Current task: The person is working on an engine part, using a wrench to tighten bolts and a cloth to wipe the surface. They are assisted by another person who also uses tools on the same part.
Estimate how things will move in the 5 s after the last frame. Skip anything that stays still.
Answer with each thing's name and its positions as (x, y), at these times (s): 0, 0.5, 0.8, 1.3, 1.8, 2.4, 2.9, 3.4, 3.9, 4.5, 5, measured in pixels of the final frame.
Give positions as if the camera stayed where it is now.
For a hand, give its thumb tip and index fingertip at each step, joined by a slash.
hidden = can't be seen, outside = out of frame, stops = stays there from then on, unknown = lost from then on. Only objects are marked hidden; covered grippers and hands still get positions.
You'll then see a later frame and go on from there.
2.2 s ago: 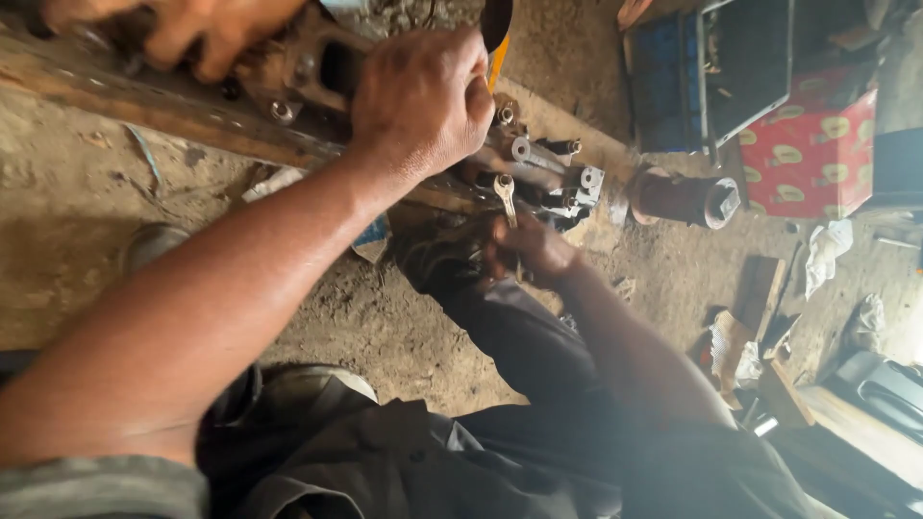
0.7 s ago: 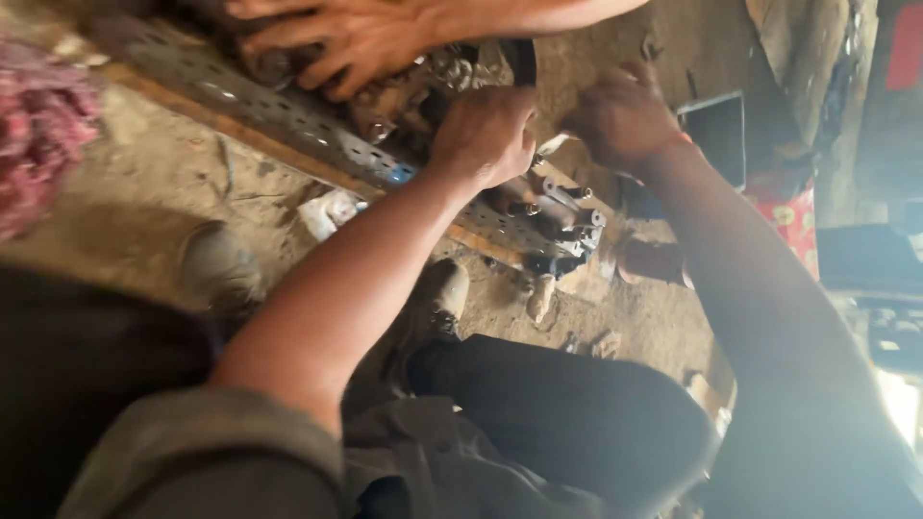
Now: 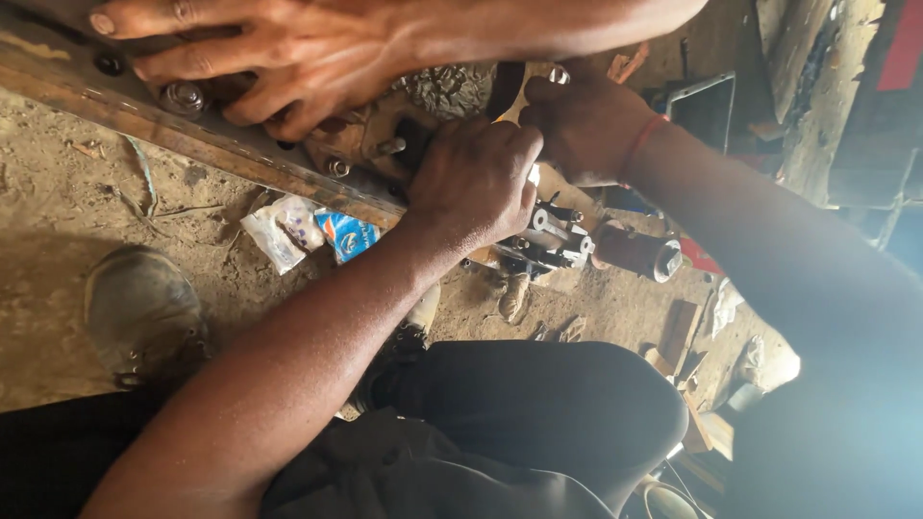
silver open-ended wrench: (545, 124) (611, 166) (565, 125) (609, 138) (590, 136) (567, 133) (574, 173) (589, 176) (547, 142) (540, 156) (652, 145)
left hand: (525, 180)/(523, 158) (519, 172)/(522, 151) (524, 172)/(531, 133) (523, 171)/(520, 152) (523, 177)/(520, 157) (520, 184)/(522, 166) (511, 183)/(519, 169) (511, 178)/(517, 169) (513, 187)/(527, 163) (507, 187)/(516, 168) (490, 174)/(503, 154)
right hand: (570, 149)/(566, 147) (588, 189)/(589, 172) (566, 152)/(553, 155) (601, 158)/(582, 153) (579, 183)/(561, 170) (574, 153)/(561, 158) (540, 200)/(560, 170) (555, 189)/(568, 173) (538, 187)/(544, 160) (533, 190)/(555, 156) (652, 189)/(647, 157)

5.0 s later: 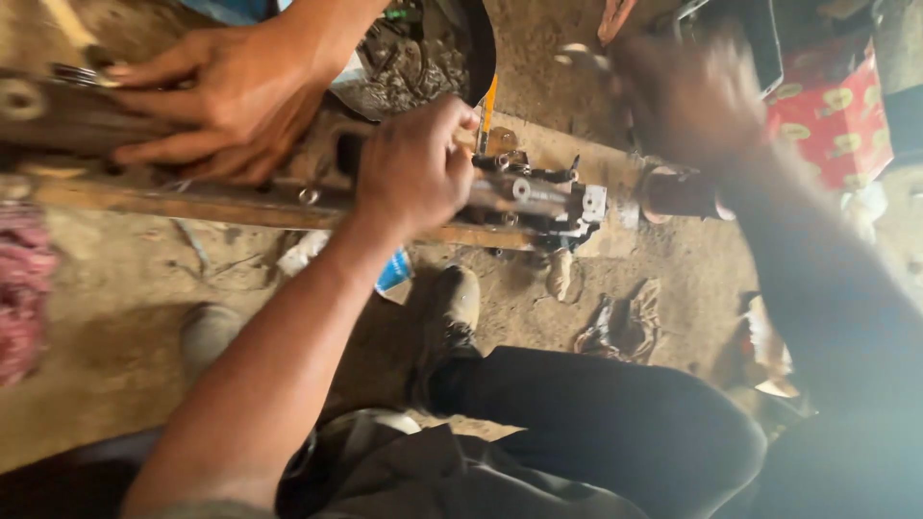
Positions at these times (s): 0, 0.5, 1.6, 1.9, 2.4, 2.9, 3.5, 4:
silver open-ended wrench: (620, 69) (453, 236) (369, 251) (425, 273) (441, 238) (440, 194) (392, 224) (447, 215)
left hand: (457, 151)/(465, 129) (409, 198)/(438, 126) (401, 160)/(432, 113) (414, 207)/(427, 138) (393, 182)/(420, 134) (380, 170)/(419, 132) (415, 196)/(420, 139) (424, 150)/(412, 100)
right hand: (635, 115)/(619, 84) (453, 220)/(439, 231) (331, 252)/(311, 223) (410, 257)/(408, 252) (437, 222)/(427, 217) (427, 185)/(420, 177) (405, 190)/(391, 191) (431, 201)/(421, 211)

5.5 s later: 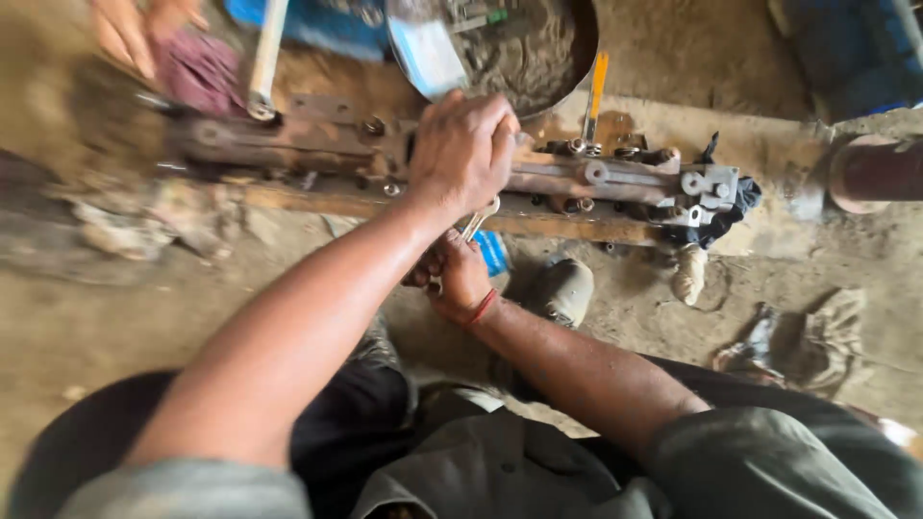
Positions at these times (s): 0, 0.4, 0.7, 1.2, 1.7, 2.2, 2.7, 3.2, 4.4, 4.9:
silver open-ended wrench: (461, 242) (446, 243) (436, 202) (429, 215) (478, 261) (451, 207) (457, 193) (391, 262) (407, 223) (457, 259)
left hand: (511, 119)/(507, 126) (412, 95)/(395, 54) (260, 163)/(242, 127) (342, 184)/(335, 180) (426, 206)/(359, 93) (390, 176)/(354, 92) (388, 171)/(350, 90) (381, 159)/(351, 84) (347, 177)/(350, 95) (420, 184)/(347, 92)
right hand: (438, 232)/(433, 253) (441, 230)/(427, 240) (435, 193)/(424, 206) (415, 219)/(405, 214) (465, 243)/(462, 247) (446, 190)/(438, 202) (450, 186)/(447, 196) (388, 241)/(381, 243) (407, 213)/(388, 215) (446, 247)/(440, 253)

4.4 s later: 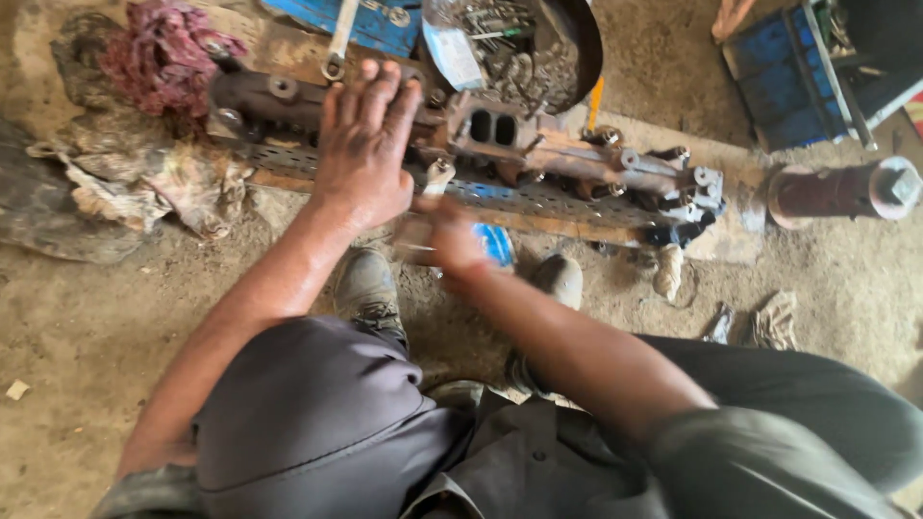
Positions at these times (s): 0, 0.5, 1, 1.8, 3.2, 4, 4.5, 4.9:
silver open-ended wrench: (433, 213) (473, 253) (466, 193) (455, 212) (454, 268) (471, 211) (440, 218) (441, 225)
left hand: (385, 162)/(405, 80) (449, 175)/(406, 77) (394, 160)/(401, 80) (407, 149)/(394, 83) (412, 143)/(402, 83) unknown
right hand: (434, 203)/(415, 204) (464, 240)/(455, 247) (461, 189)/(450, 201) (449, 198)/(441, 216) (435, 267)/(430, 284) (467, 205)/(460, 219) (433, 202)/(427, 218) (419, 226)/(428, 252)

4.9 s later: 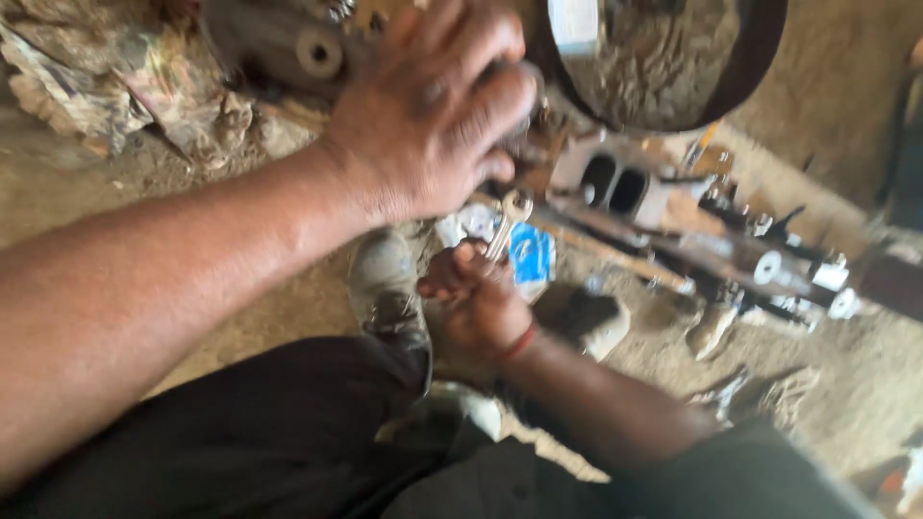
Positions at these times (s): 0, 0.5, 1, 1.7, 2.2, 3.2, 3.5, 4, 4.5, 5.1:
silver open-ended wrench: (493, 252) (427, 277) (465, 197) (482, 214) (474, 189) (388, 212) (344, 227) (437, 191) (416, 221) (382, 282)
left hand: (499, 171)/(504, 101) (458, 69)/(436, 45) (417, 123)/(394, 100) (326, 43)/(291, 18) (420, 129)/(387, 105) (339, 98)/outside (335, 99)/outside (380, 90)/outside (356, 62)/(352, 31) (355, 90)/(360, 15)
right hand: (466, 250)/(467, 278) (423, 260)/(405, 264) (462, 186)/(436, 185) (484, 202)/(458, 200) (479, 187)/(460, 181) (354, 186)/(347, 231) (325, 208)/(321, 244) (437, 203)/(420, 214) (401, 231)/(415, 268) (370, 260)/(361, 281)

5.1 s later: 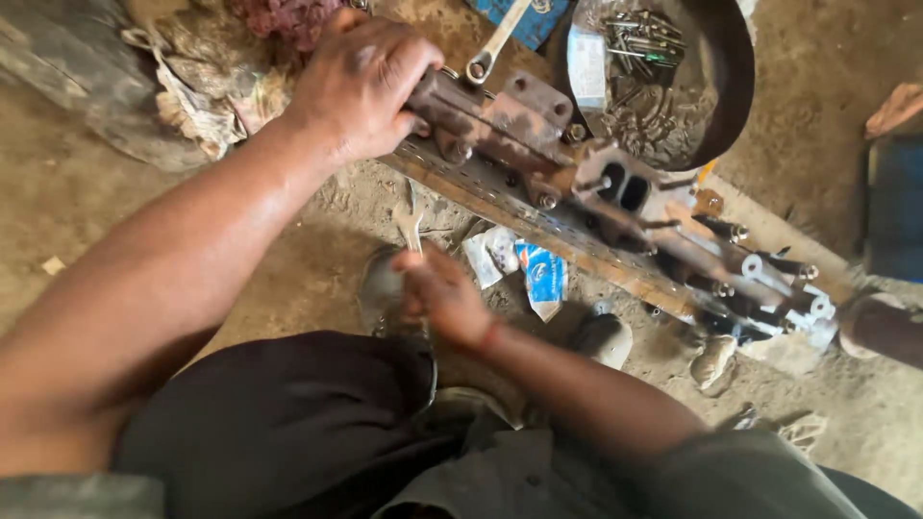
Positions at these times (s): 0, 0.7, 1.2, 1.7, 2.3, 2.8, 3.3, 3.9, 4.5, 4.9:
silver open-ended wrench: (420, 268) (481, 203) (461, 223) (437, 221) (383, 149) (370, 157) (363, 200) (679, 82) (624, 104) (639, 69)
left hand: (415, 113)/(433, 55) (410, 104)/(417, 70) (424, 86)/(427, 66) unknown
right hand: (412, 248)/(402, 267) (469, 214)/(479, 233) (444, 238)/(456, 241) (439, 222)/(419, 232) (381, 142)/(365, 164) (342, 172)/(348, 181) (351, 216)/(350, 241) (664, 87)/(659, 78) (600, 118)/(596, 117) (624, 91)/(625, 85)

